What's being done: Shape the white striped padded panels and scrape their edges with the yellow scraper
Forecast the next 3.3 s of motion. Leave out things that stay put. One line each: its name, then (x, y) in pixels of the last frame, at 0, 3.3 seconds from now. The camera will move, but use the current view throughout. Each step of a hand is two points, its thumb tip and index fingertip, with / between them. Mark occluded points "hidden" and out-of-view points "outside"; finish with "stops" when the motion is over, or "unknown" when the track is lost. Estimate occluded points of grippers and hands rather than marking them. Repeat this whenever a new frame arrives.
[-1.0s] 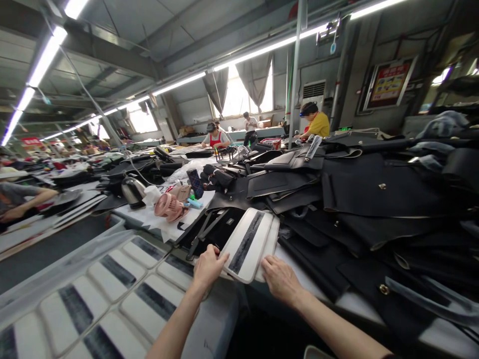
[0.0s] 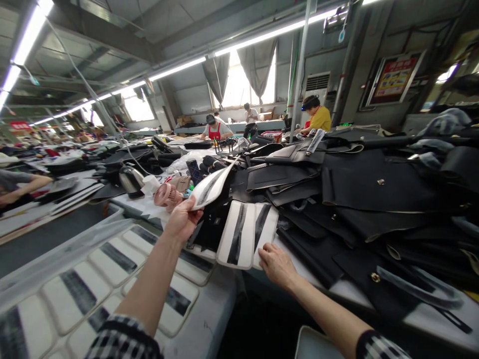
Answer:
white padded panel with black stripe: (212, 186) outside
right hand: (261, 262)/(258, 261) outside

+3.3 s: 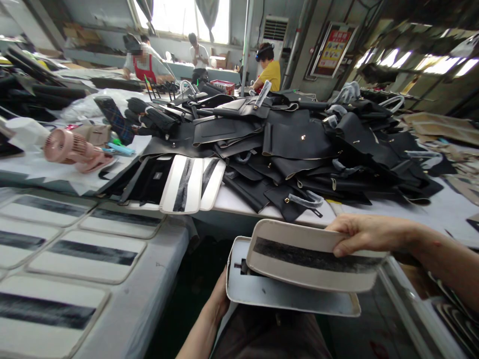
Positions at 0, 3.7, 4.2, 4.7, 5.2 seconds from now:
white padded panel with black stripe: (314, 257) (313, 299) (309, 298) (303, 296) (295, 294)
bag piece with pale rimmed base: hidden (309, 301) (306, 300) (301, 299) (294, 297)
right hand: (338, 259)/(337, 261) (267, 323)/(247, 286) (263, 323)/(244, 288) (255, 317)/(238, 282) (239, 314)/(225, 278)

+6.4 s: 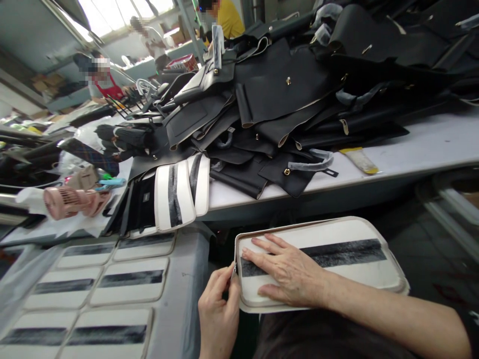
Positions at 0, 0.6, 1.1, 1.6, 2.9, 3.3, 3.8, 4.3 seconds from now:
white padded panel with black stripe: (315, 259) (311, 261) (309, 261) (311, 263) (326, 252) (326, 251) (320, 248) (321, 253)
bag piece with pale rimmed base: (316, 266) (312, 268) (310, 268) (311, 270) (327, 257) (327, 256) (321, 254) (322, 258)
left hand: (239, 279)/(241, 268) (239, 284)/(240, 265) (236, 267)/(232, 269) (237, 266)/(227, 270) (256, 251)/(251, 262) (257, 251)/(253, 252) (253, 247)/(249, 244) (253, 250)/(247, 236)
right hand: (260, 297)/(244, 252) (255, 297)/(240, 253) (251, 297)/(238, 253) (250, 301)/(237, 254) (277, 283)/(258, 245) (282, 275)/(263, 236) (295, 210)/(283, 213) (303, 263)/(287, 241)

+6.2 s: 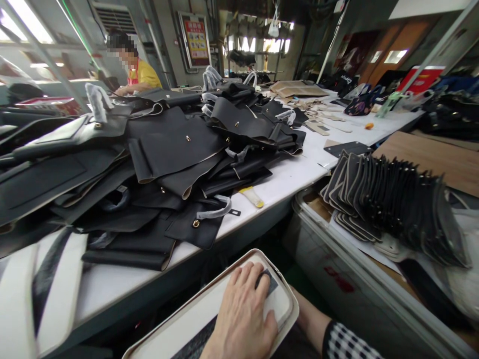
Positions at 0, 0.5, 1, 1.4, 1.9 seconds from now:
left hand: (271, 315)/(275, 285) (277, 319)/(278, 287) (281, 317)/(282, 286) (275, 315)/(280, 279) (267, 307)/(269, 276)

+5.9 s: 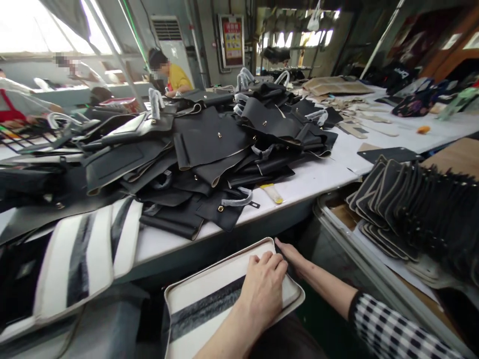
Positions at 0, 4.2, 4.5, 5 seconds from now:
white padded panel with black stripe: (227, 299) (246, 313) (234, 312) (247, 305)
bag piece with pale rimmed base: (230, 304) (249, 320) (237, 319) (251, 314)
left hand: (282, 281)/(289, 272) (246, 297)/(258, 271) (257, 277)/(266, 259) (233, 270)/(234, 265)

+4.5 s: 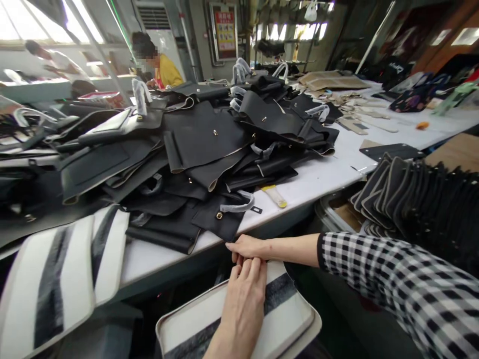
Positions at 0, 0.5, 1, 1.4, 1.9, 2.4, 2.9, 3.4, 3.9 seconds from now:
white padded panel with black stripe: (236, 319) (248, 311) (261, 303) (267, 298) (270, 294) (271, 294) (271, 291) stops
bag piece with pale rimmed base: (239, 326) (254, 320) (267, 312) (272, 307) (274, 303) (275, 302) (274, 298) stops
left hand: (259, 282)/(267, 262) (233, 275)/(234, 269) (246, 270)/(248, 265) (238, 272)/(242, 267) (228, 276)/(232, 267) (232, 274)/(236, 267) (232, 272)/(233, 277) (227, 278)/(232, 267) (226, 278)/(232, 273)
right hand: (227, 243)/(234, 262) (230, 242)/(243, 253) (238, 247)/(252, 252) (236, 248)/(251, 254) (234, 248)/(252, 256) (228, 253)/(247, 261) (224, 256)/(238, 264) (224, 263)/(237, 271) (220, 269)/(242, 274)

